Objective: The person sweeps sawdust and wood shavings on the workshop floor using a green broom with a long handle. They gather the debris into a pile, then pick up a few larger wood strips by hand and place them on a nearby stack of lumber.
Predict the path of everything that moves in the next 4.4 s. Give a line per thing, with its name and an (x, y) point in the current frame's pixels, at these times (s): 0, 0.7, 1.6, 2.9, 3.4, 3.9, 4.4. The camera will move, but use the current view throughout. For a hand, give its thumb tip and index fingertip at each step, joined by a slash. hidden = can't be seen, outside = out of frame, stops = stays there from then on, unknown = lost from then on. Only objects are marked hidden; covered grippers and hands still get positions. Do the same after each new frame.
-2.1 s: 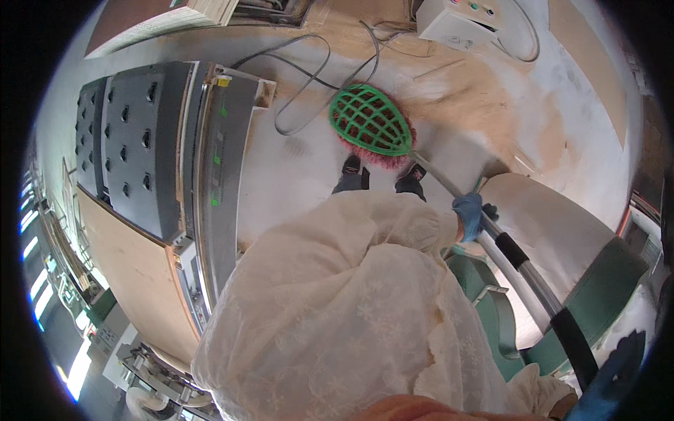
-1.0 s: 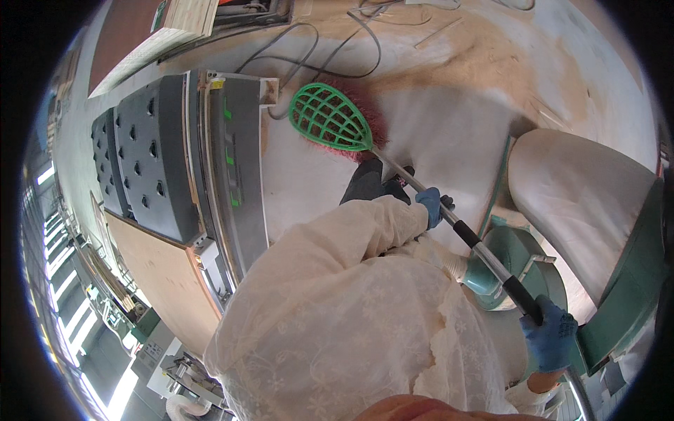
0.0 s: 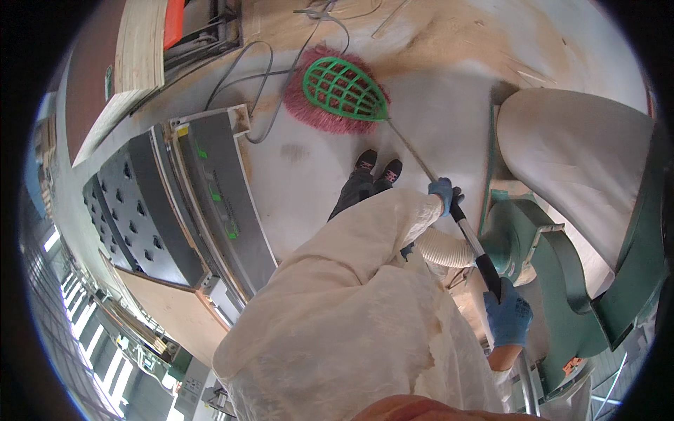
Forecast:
green long-handled broom with pink fringe: (344, 91) (449, 47) (377, 46) (381, 71) (376, 73) (362, 69) (304, 21)
thick grey looped cables: (276, 73) (276, 73) (276, 73) (293, 76) (305, 82) (291, 82) (280, 30)
left hand: (444, 180)/(447, 180) (483, 200)/(484, 201) (306, 107)/(296, 95) (301, 58)/(295, 59) (312, 59)/(315, 61) (298, 63)/(300, 67) outside/(294, 3)
right hand: (491, 294)/(504, 283) (471, 319)/(487, 307) (377, 186)/(367, 190) (401, 226)/(403, 232) (407, 217)/(411, 223) (405, 222)/(408, 226) (370, 147)/(374, 157)

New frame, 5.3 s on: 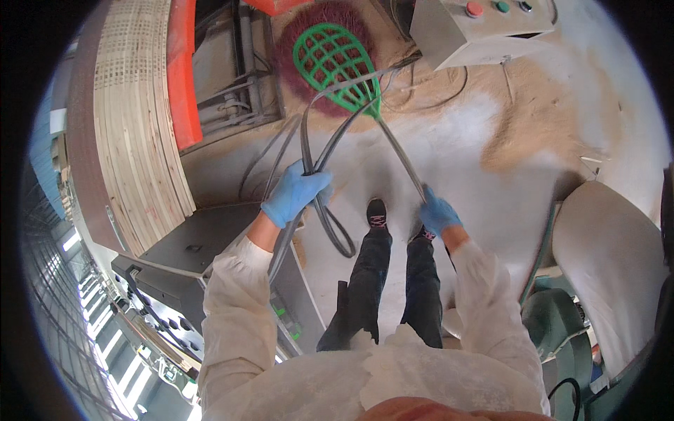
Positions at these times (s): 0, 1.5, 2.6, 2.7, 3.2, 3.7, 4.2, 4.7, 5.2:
green long-handled broom with pink fringe: (336, 65) (399, 139) (373, 173) (392, 183) (352, 176) (391, 194) (387, 244) (358, 251) (464, 238)
thick grey looped cables: (312, 172) (293, 133) (290, 148) (296, 153) (294, 156) (304, 151) (307, 166) (314, 173) (326, 174)
left hand: (327, 176)/(326, 180) (316, 139)/(311, 149) (314, 158)/(312, 161) (320, 166)/(318, 171) (315, 182)/(311, 186) (322, 192)/(310, 188) (324, 211)/(310, 202) (337, 214)/(322, 213) (358, 233)/(337, 220)
right hand: (424, 205)/(425, 189) (438, 317)/(445, 301) (433, 300)/(438, 287) (448, 318)/(453, 304) (415, 314)/(415, 299) (422, 317)/(431, 303) (414, 375)/(423, 362) (407, 334)/(414, 322) (460, 348)/(466, 339)

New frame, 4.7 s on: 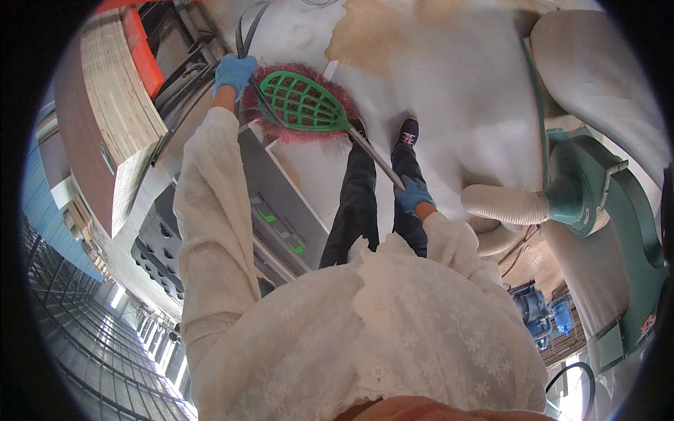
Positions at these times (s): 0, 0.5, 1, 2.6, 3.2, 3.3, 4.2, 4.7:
green long-handled broom with pink fringe: (302, 103) (398, 50) (361, 50) (301, 24) (298, 13) (306, 9) (355, 5) outside
thick grey looped cables: (243, 57) (243, 47) (228, 45) (190, 62) (288, 88) stops
left hand: (250, 57)/(244, 67) (256, 50)/(244, 55) (231, 42)/(223, 48) (199, 34)/(194, 43) (348, 93)/(356, 105) (353, 90)/(362, 98) (389, 95)/(388, 108) (398, 75)/(409, 80)
right hand: (397, 188)/(403, 176) (471, 192)/(477, 183) (446, 229)/(449, 215) (376, 124)/(374, 127) (351, 96)/(348, 104) (359, 93)/(355, 103) (402, 127)/(394, 132) (422, 103)/(416, 105)

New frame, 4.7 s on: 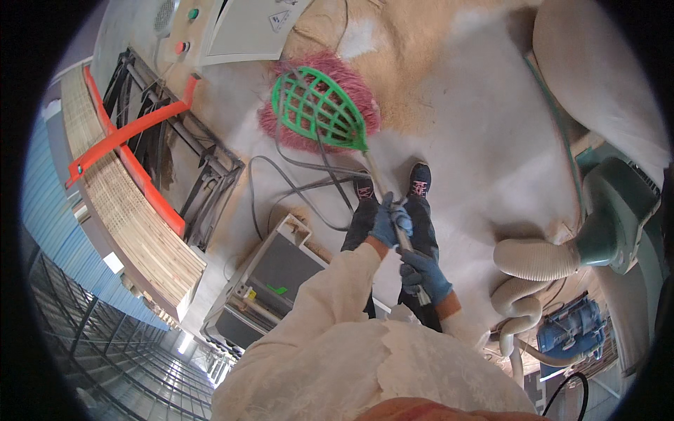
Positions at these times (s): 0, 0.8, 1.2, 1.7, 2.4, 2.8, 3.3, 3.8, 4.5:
green long-handled broom with pink fringe: (319, 107) (344, 57) (317, 73) (385, 26) (366, 36) outside (380, 124) (394, 175) (473, 44)
left hand: (388, 193)/(399, 199) (416, 184)/(427, 200) (392, 173)/(402, 184) (453, 158)/(464, 175) (435, 147)/(447, 163) (478, 137)/(484, 152) (454, 270)/(459, 281) (446, 329)/(445, 329) (458, 201)/(453, 193)
right hand: (406, 254)/(401, 254) (420, 266)/(416, 264) (405, 243)/(404, 245) (453, 240)/(445, 240) (439, 222)/(431, 224) (474, 220)/(465, 215) (448, 350)/(446, 336) outside (439, 325)/(431, 326)

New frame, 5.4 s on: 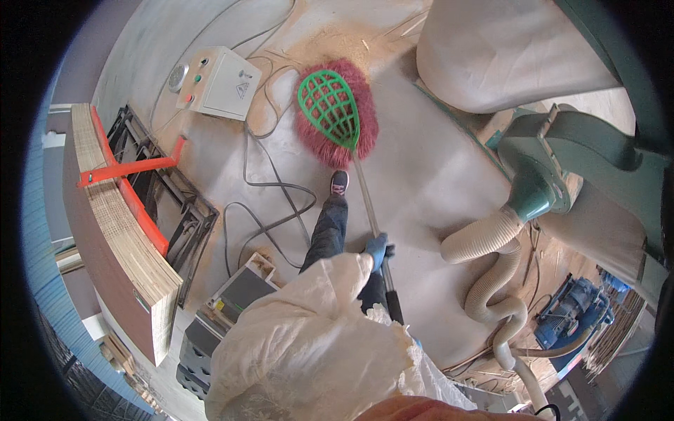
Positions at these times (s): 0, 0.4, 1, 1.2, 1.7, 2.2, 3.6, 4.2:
green long-handled broom with pink fringe: (331, 108) (298, 35) (289, 37) (304, 24) (275, 42) (311, 12) (345, 64) (320, 108)
thin grey cable: (276, 116) (276, 116) (276, 116) (276, 116) (276, 116) (276, 116) (283, 119) (227, 152)
left hand: (385, 232)/(386, 239) (377, 168)/(378, 175) (360, 136)/(362, 140) (373, 134)/(374, 142) (352, 135)/(356, 139) (382, 127)/(384, 135) (287, 127)/(281, 125) (221, 152)/(221, 152)
right hand: (402, 336)/(405, 340) (396, 291)/(405, 301) (369, 230)/(389, 246) (379, 242)/(399, 256) (372, 228)/(396, 237) (384, 247)/(400, 248) (375, 148)/(378, 146) (392, 165)/(395, 165)

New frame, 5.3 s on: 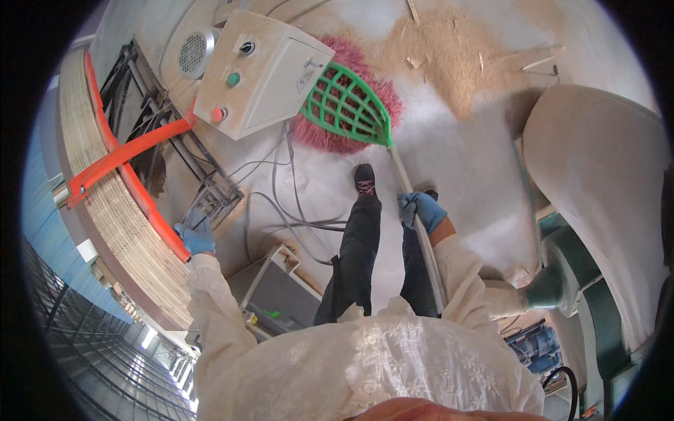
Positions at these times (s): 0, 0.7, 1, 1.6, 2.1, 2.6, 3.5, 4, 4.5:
green long-handled broom with pink fringe: (348, 105) (407, 43) (377, 47) (472, 26) (454, 45) (423, 84) (504, 39) (513, 69) (482, 124)
thin grey cable: (232, 177) (235, 171) (242, 167) (260, 202) (396, 157) stops
left hand: (173, 225)/(188, 210) (187, 223)/(199, 213) (195, 222)/(207, 212) (269, 224)/(261, 228) (449, 212)/(454, 212) (428, 191)/(433, 198) (457, 185)/(456, 188) (438, 260)/(435, 264) (389, 296)/(388, 293)
right hand: (403, 195)/(404, 197) (455, 178)/(458, 185) (425, 147)/(425, 154) (489, 144)/(494, 153) (479, 231)/(476, 233) (452, 383)/(457, 373) (439, 284)/(430, 294) (412, 364)/(414, 359) (389, 361)/(385, 365)

